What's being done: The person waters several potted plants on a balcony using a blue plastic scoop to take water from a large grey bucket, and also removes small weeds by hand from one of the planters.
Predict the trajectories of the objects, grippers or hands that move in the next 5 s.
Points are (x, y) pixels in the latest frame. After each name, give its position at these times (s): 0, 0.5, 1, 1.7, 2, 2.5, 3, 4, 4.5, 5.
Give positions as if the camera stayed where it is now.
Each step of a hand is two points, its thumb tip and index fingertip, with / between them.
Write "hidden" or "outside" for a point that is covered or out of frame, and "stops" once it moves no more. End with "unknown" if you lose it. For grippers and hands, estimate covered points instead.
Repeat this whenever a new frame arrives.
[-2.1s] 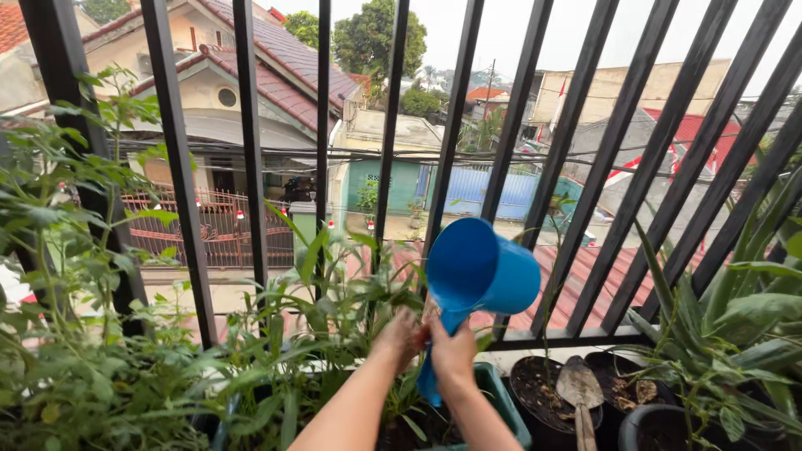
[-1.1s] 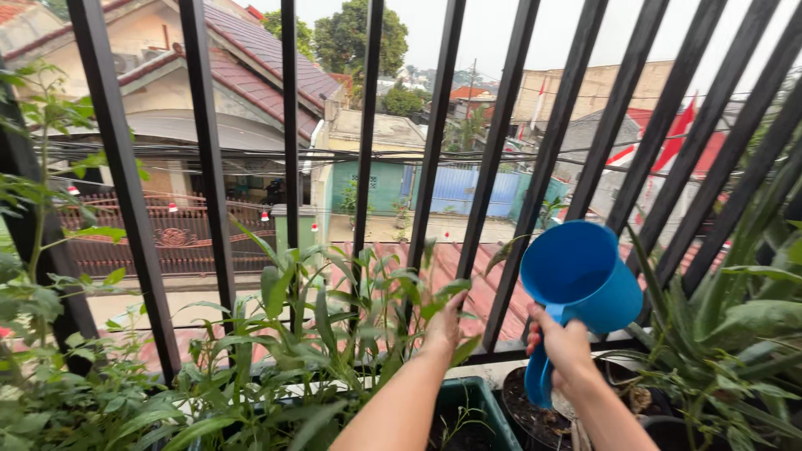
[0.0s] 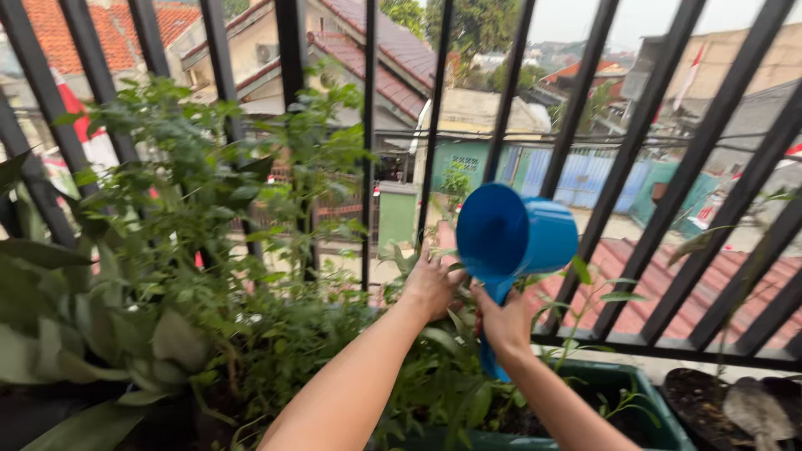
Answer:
blue plastic water scoop: (511, 238) (478, 218) (365, 204) (338, 170) (342, 216) (339, 237) (450, 239) outside outside outside
left hand: (460, 306)/(461, 271) (452, 307)/(446, 302) (350, 249)/(357, 255) (292, 267)/(297, 297) (281, 278)/(292, 277) (318, 291)/(324, 292) (346, 356)/(324, 392) outside outside outside
right hand: (474, 288)/(480, 306) (449, 279)/(458, 288) (341, 254)/(347, 277) (340, 220)/(355, 243) (336, 262)/(356, 271) (338, 297)/(366, 295) (483, 273)/(487, 299) outside outside outside

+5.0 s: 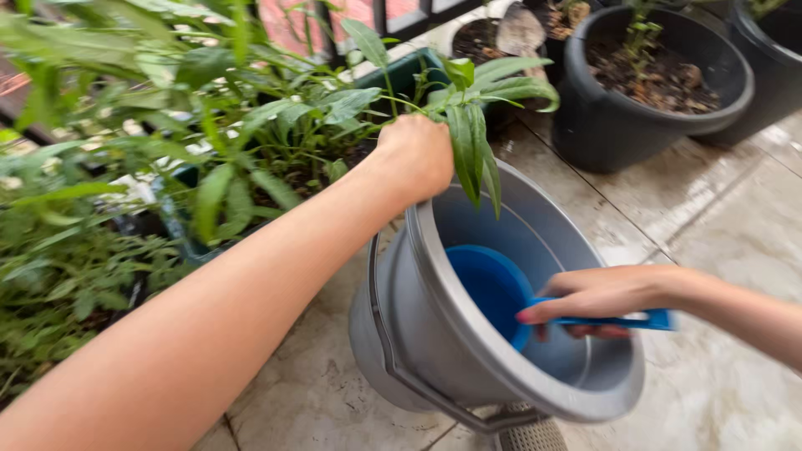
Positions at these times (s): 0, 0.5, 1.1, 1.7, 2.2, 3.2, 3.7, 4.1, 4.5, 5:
blue plastic water scoop: (489, 298) (477, 89) (58, 41) outside outside outside outside outside outside outside
large grey bucket: (495, 301) (297, 346) hidden hidden hidden hidden hidden (210, 250) hidden hidden
left hand: (437, 159)/(433, 152) (342, 249)/(318, 259) (17, 152)/(88, 158) (54, 220)/(97, 232) (7, 240)/(34, 238) (21, 234)/(53, 247) (51, 246)/(83, 262) (77, 226)/(119, 242) (57, 113)/(111, 114) (44, 90)/(62, 80)
right hand: (528, 321)/(553, 346) (484, 108)/(512, 110) outside outside outside outside outside outside outside outside

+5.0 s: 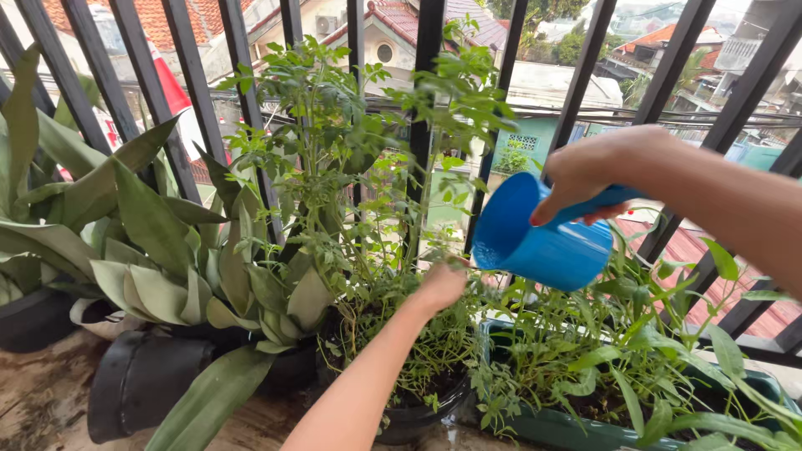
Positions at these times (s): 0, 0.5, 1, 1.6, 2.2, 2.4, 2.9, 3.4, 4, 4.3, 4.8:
blue plastic water scoop: (545, 233) (509, 211) (486, 211) (503, 214) (475, 211) (469, 206) (440, 192) (448, 193) (511, 203) (498, 203) (666, 198)
left hand: (465, 274)/(468, 268) (429, 259)/(425, 257) (409, 259)/(407, 256) (428, 260)/(422, 258) (417, 286)/(423, 295) (402, 284)/(410, 292) (403, 266)/(410, 275) (425, 266)/(429, 278) (448, 282)/(431, 293) (461, 266)/(460, 265) (531, 393)/(504, 404)
right hand: (533, 225)/(593, 219) (489, 206)/(533, 196) (465, 209)/(492, 197) (477, 206)/(499, 200) (456, 212)/(486, 197) (457, 215)/(478, 184) (445, 216)/(471, 185) (470, 222)/(518, 201) (546, 246)/(568, 230) (523, 270)/(549, 250) (726, 250)/(742, 267)

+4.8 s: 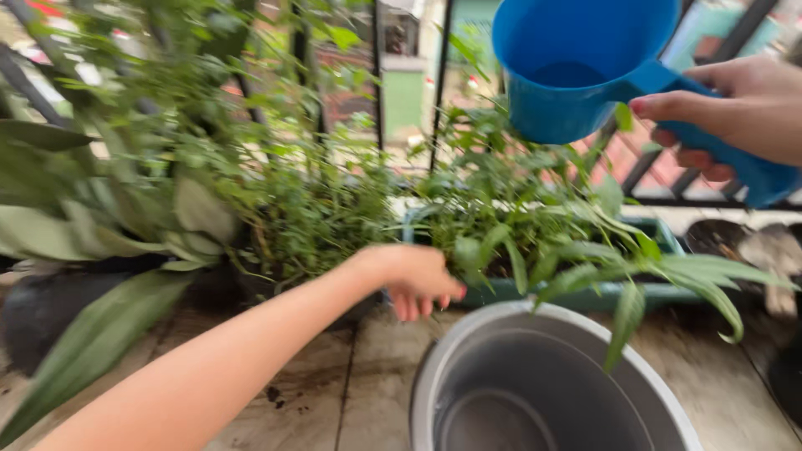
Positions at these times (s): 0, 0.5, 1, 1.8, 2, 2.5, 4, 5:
blue plastic water scoop: (586, 63) (631, 224) (653, 327) outside outside outside (216, 64) (277, 56)
large grey bucket: (545, 388) (602, 403) (661, 381) hidden hidden hidden hidden hidden
left hand: (463, 286)/(441, 301) (489, 389)/(448, 377) (527, 402)/(511, 407) unknown
right hand: (641, 113)/(657, 131) (729, 296)/(726, 291) (756, 426)/(760, 391) outside outside outside (198, 86)/(219, 108) (256, 93)/(273, 114)

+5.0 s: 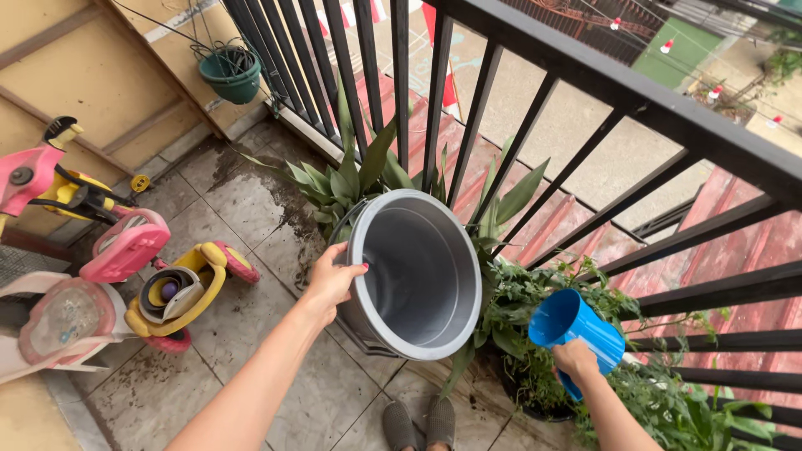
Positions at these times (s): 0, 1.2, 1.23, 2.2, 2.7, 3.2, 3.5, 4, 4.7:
blue plastic water scoop: (576, 330) (529, 264) (529, 263) (458, 239) (401, 209) (381, 195) (407, 197) (452, 204) (447, 195)
large grey bucket: (409, 276) (315, 235) (317, 232) (332, 207) (290, 152) (283, 141) (311, 151) (292, 155) (239, 111)
left hand: (365, 266)/(351, 245) (289, 222)/(280, 209) (291, 219)/(283, 205) (341, 171)/(336, 160) (357, 115)/(348, 102) (355, 117)/(353, 99) (291, 123)/(293, 106) (249, 139)/(246, 126) (160, 74)/(166, 63)
right hand: (554, 344)/(555, 364) (496, 283)/(520, 287) (496, 284)/(519, 287) (446, 266)/(469, 267) (390, 236)/(399, 247) (378, 219)/(383, 232) (408, 223)/(412, 238) (436, 229)/(440, 238) (429, 219)/(439, 225)

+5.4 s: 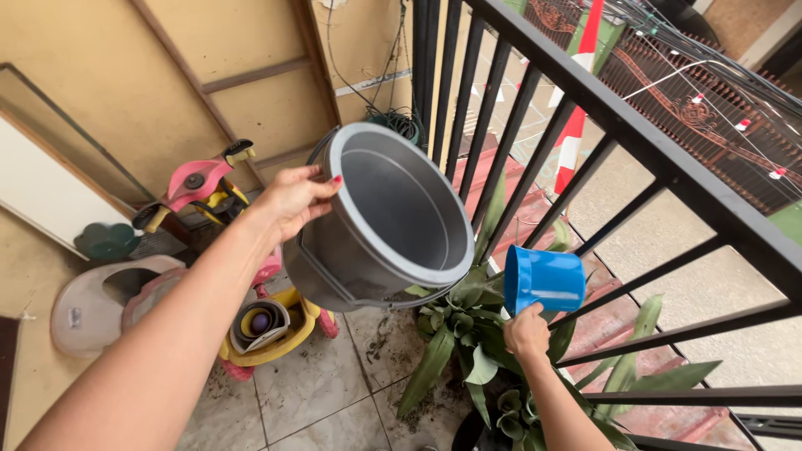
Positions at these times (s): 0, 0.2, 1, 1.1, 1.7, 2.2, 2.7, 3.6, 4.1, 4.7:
blue plastic water scoop: (544, 282) (545, 275) (515, 275) (513, 279) (510, 289) (526, 287) (537, 283) (515, 239) (527, 233) (394, 304)
large grey bucket: (382, 219) (377, 209) (420, 223) (422, 222) (455, 202) (451, 219) (325, 243) (340, 289) (343, 295) (366, 331)
left hand: (337, 185)/(340, 173) (343, 165)/(345, 152) (459, 212)/(453, 193) (483, 213)/(476, 195) (550, 233)/(545, 208) (425, 202)/(425, 183) (267, 237)/(267, 233) (291, 280)/(290, 276) (288, 283)/(291, 282) (302, 293)/(312, 292)
right hand: (517, 318)/(536, 314) (518, 318)/(536, 311) (496, 306)/(501, 312) (496, 306)/(499, 312) (495, 299)/(491, 313) (511, 313)/(509, 320) (512, 313)/(536, 310) (519, 298)/(533, 272) (531, 303)/(542, 279) (457, 362)/(471, 347)

